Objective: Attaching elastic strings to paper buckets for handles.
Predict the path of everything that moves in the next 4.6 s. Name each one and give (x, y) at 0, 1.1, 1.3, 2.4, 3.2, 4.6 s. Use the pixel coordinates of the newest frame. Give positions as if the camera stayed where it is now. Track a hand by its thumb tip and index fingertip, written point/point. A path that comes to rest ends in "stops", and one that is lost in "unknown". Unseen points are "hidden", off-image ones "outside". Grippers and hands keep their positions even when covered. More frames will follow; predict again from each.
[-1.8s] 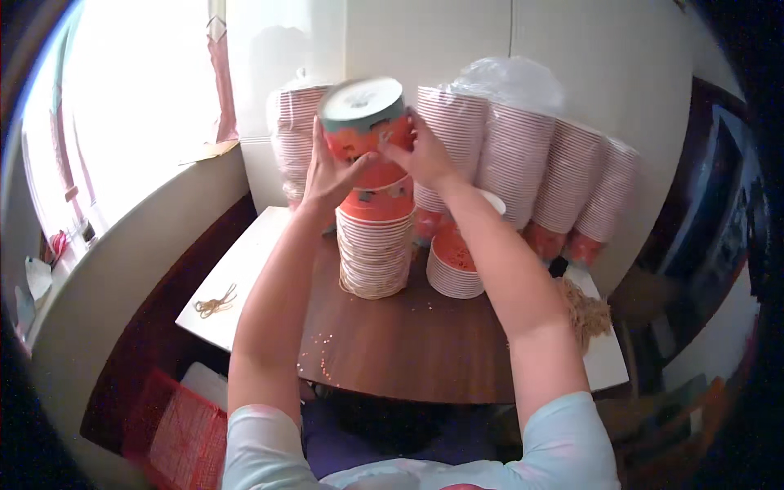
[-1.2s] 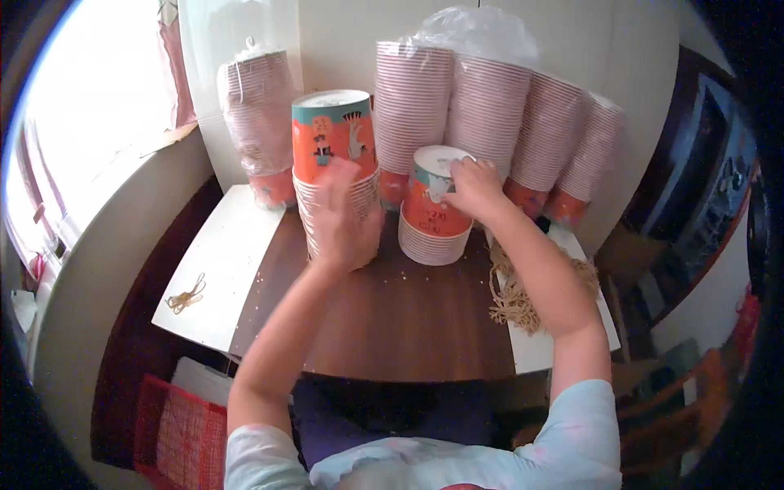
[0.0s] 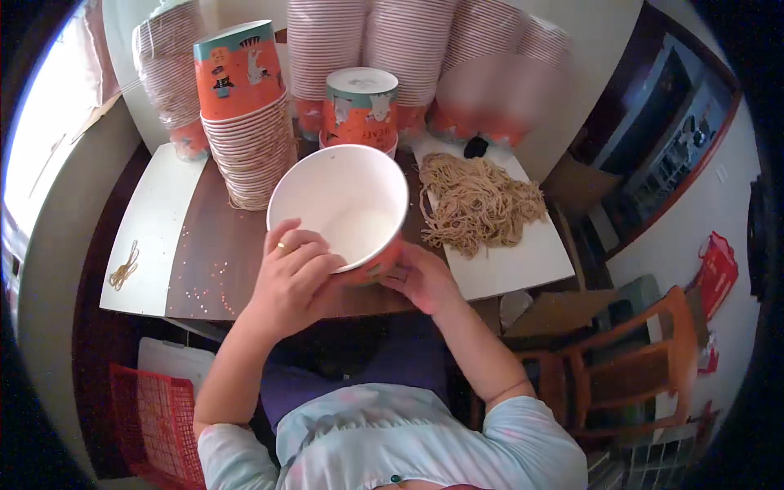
orange Halloween paper bucket: (341, 218) (309, 242) stops
tan elastic string: hidden hidden (488, 168) (399, 252) (361, 340) (376, 301)
left hand: (336, 278)/(338, 265) (295, 292)/(293, 275) (286, 287)/(284, 273) (371, 306)/(395, 328) (354, 349)/(368, 359) (359, 358)/(355, 353)
right hand: (406, 246)/(394, 240) (470, 209)/(470, 207) (479, 157)/(482, 158) (448, 186)/(449, 190) (364, 343)/(361, 334) (371, 352)/(370, 345)

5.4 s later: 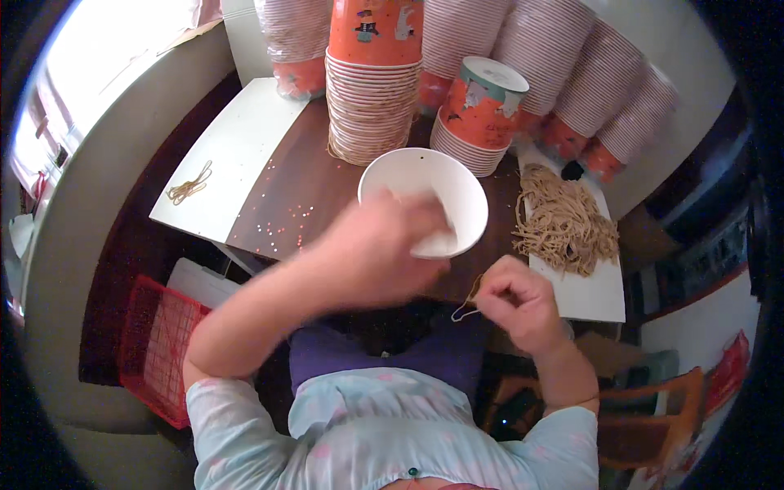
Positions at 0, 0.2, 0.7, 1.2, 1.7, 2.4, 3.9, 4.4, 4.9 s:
orange Halloween paper bucket: (425, 208) (425, 208) (450, 230) (448, 233) (446, 232) (446, 232) (446, 231) (435, 205) (407, 201)
tan elastic string: (466, 306) (488, 290) (499, 286) (497, 293) (497, 292) (497, 292) (496, 290) (435, 216) (403, 256)
left hand: (434, 262)/(441, 238) (397, 156)/(396, 138) (388, 201)/(392, 202) (379, 196)/(387, 194) (382, 195)/(391, 191) (381, 197)/(390, 191) (383, 202)/(385, 204) (380, 236)/(391, 237) (388, 271)/(392, 270)
right hand: (475, 302)/(485, 298) (495, 246)/(496, 249) (452, 201)/(452, 202) (411, 198)/(414, 204) (407, 196)/(412, 203) (407, 196)/(416, 205) (398, 197)/(403, 207) (453, 216)/(456, 196) (408, 296)/(408, 285)

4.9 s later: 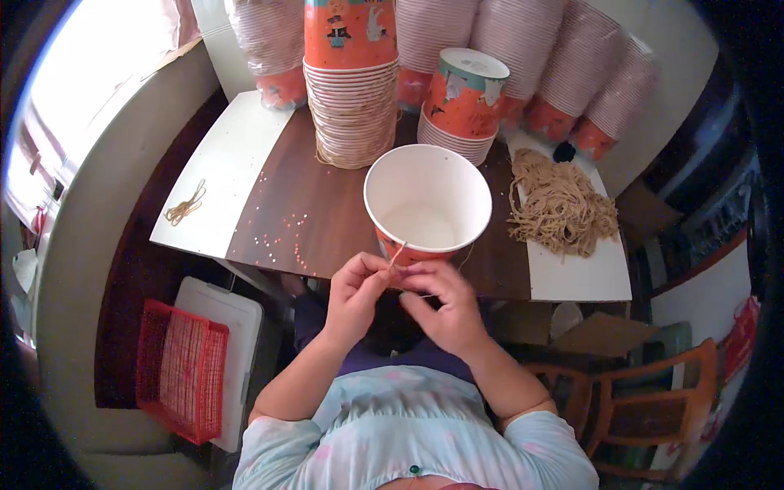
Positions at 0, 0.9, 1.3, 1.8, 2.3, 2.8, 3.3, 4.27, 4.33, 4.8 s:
orange Halloween paper bucket: (426, 206) (426, 206) (426, 206) (375, 198) (365, 199) (362, 198) (362, 199) (363, 198) (362, 198) (355, 199)
tan elastic string: (398, 255) (396, 257) (393, 261) (385, 289) (381, 281) (380, 284) (377, 270) (375, 275) (375, 278) (371, 293)
left hand: (385, 270)/(388, 269) (382, 277)/(391, 249) (388, 268)/(386, 257) (376, 267)/(382, 270) (368, 266)/(367, 265) (368, 262)/(369, 262) (369, 260)/(365, 254) (366, 267)/(365, 257) (365, 268)/(365, 259) (355, 262)/(357, 256)
right hand: (406, 294)/(406, 283) (391, 279)/(396, 268) (398, 274)/(404, 269) (388, 262)/(382, 257) (381, 256)/(377, 259) (385, 248)/(377, 252) (387, 247)/(375, 253) stops

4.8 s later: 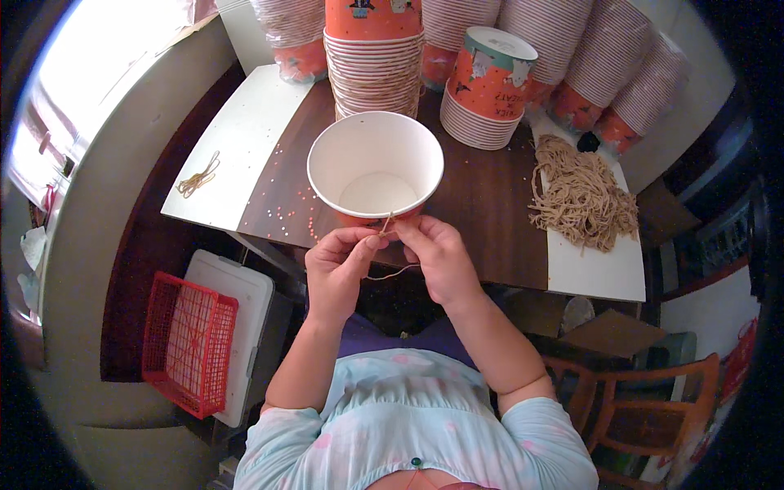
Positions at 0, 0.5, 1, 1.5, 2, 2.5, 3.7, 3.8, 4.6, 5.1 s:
orange Halloween paper bucket: (375, 173) (374, 176) (364, 178) (362, 186) (417, 191) (429, 181) stops
tan elastic string: (387, 272) (385, 271) (385, 252) (412, 262) (410, 270) (476, 228) (487, 233) (488, 232) (493, 205) (484, 229)
left hand: (372, 238)/(375, 232) (369, 235)/(375, 232) (371, 263)/(381, 261) (407, 307)/(413, 307) (330, 327)/(340, 335) (416, 284)/(427, 311) (402, 285)/(414, 303) (402, 283)/(415, 302) (410, 282)/(407, 274) (361, 155)/(365, 148)
right hand: (400, 222)/(389, 225) (413, 218)/(422, 216) (406, 246)/(403, 224) (402, 223)/(406, 221) (486, 209)/(490, 203) (407, 329)/(393, 264) (422, 294)/(420, 283) (423, 292)/(422, 283) (435, 278)/(439, 267) (393, 151)/(399, 154)

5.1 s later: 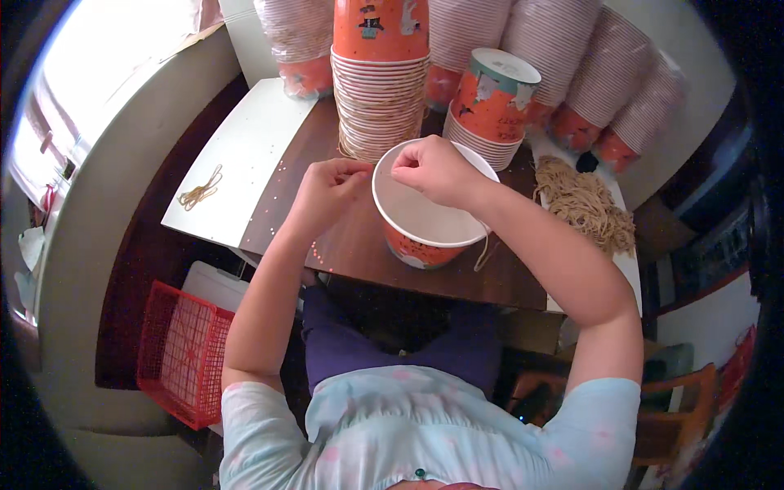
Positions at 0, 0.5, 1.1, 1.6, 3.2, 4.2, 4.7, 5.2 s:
tan elastic string: (484, 251) (482, 249) (481, 250) (481, 250) (480, 251) (412, 228) (420, 250) (413, 245)
left hand: (364, 176)/(368, 169) (367, 174)/(373, 168) (370, 179)/(382, 169) (369, 178)/(380, 171) (371, 178)/(380, 174) (373, 253)/(374, 254) (414, 264)/(422, 250) (393, 264)/(400, 260)
right hand: (396, 174)/(401, 176) (391, 170)/(396, 175) (385, 169)/(391, 177) (389, 173)/(394, 179) (386, 170)/(396, 179) (446, 259)/(443, 225) (439, 267)/(437, 259) (439, 261)/(430, 245)

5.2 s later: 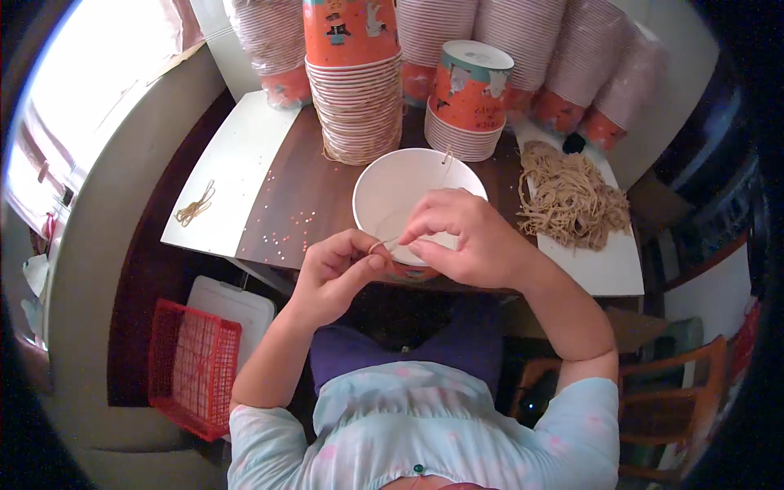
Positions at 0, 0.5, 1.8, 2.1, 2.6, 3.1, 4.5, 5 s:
orange Halloween paper bucket: (418, 212) (420, 211) (341, 211) (345, 208) (343, 211) (332, 213) (330, 210) (326, 211)
tan elastic string: (394, 239) (400, 238) (350, 231) (357, 232) (347, 218) (340, 220) (337, 237) (327, 229)
left hand: (376, 259)/(384, 254) (378, 273)/(376, 262) (366, 275)/(361, 272) (366, 275)/(361, 268) (370, 277)/(362, 267) (363, 283)/(364, 276) (347, 275)/(349, 269) (340, 277)/(347, 272)
right hand: (422, 252)/(411, 238) (411, 266)/(417, 264) (386, 261)/(373, 260) (384, 261)/(375, 263) (385, 262)/(375, 265) (375, 259)/(362, 268) (370, 263)/(380, 260) (372, 259)/(379, 254)

